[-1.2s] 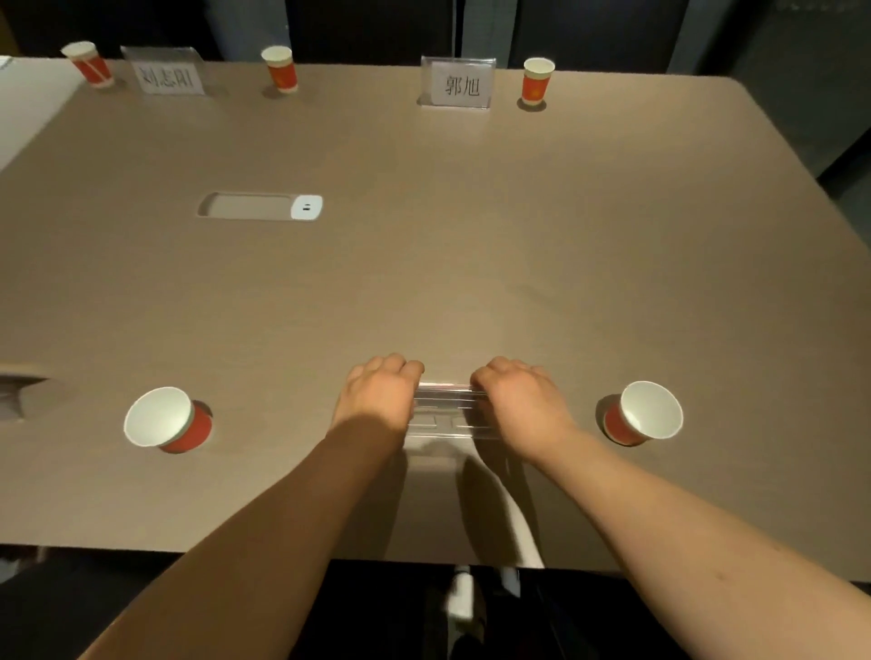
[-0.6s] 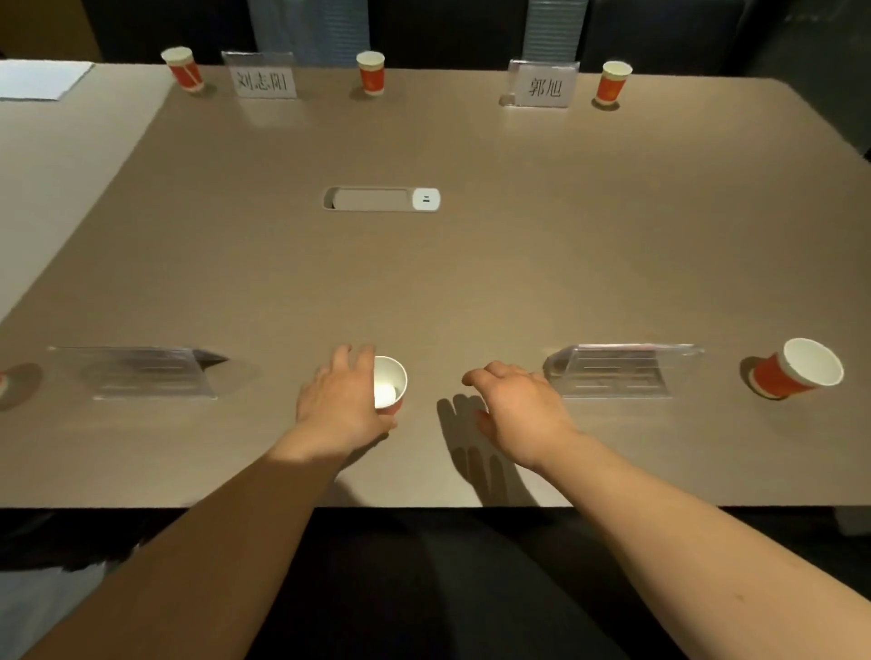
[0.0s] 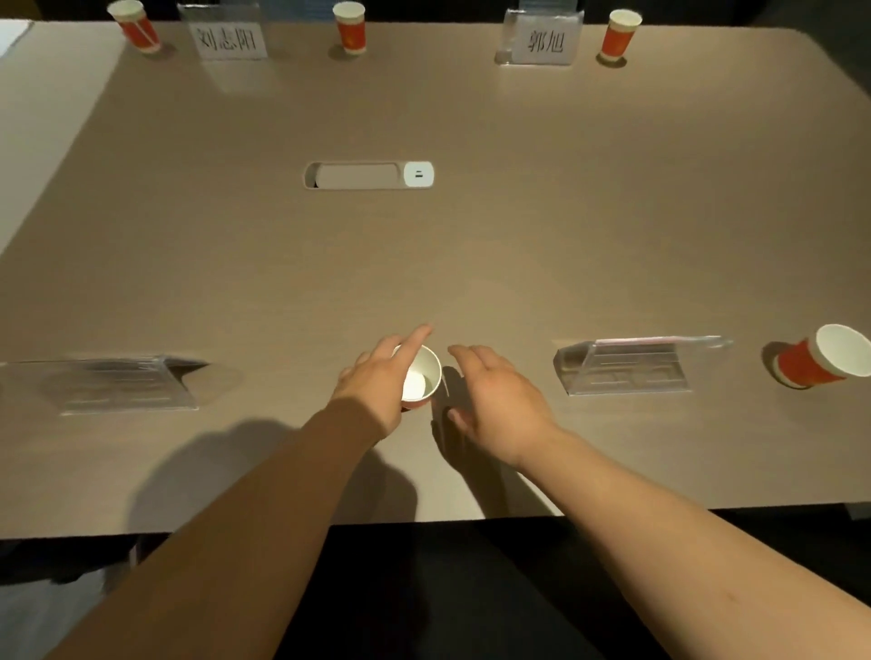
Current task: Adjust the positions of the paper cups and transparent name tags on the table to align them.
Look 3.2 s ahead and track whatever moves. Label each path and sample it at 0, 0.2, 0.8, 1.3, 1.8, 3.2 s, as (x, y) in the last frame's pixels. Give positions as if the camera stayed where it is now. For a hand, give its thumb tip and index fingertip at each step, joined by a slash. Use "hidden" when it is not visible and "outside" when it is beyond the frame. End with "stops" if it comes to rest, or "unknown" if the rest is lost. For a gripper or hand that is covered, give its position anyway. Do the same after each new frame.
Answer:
transparent acrylic name tag holder: (109, 384) (109, 384) (109, 384) (191, 378) (208, 384) (223, 381)
left hand: (399, 402)/(427, 326) (363, 402)/(368, 316) (212, 380)/(216, 326) (103, 374)/(119, 359) (9, 370)/outside outside
right hand: (452, 409)/(450, 344) (413, 411)/(401, 334) (369, 401)/(378, 299) (210, 403)/(222, 351) (144, 382)/(144, 348) (170, 372)/(153, 346)

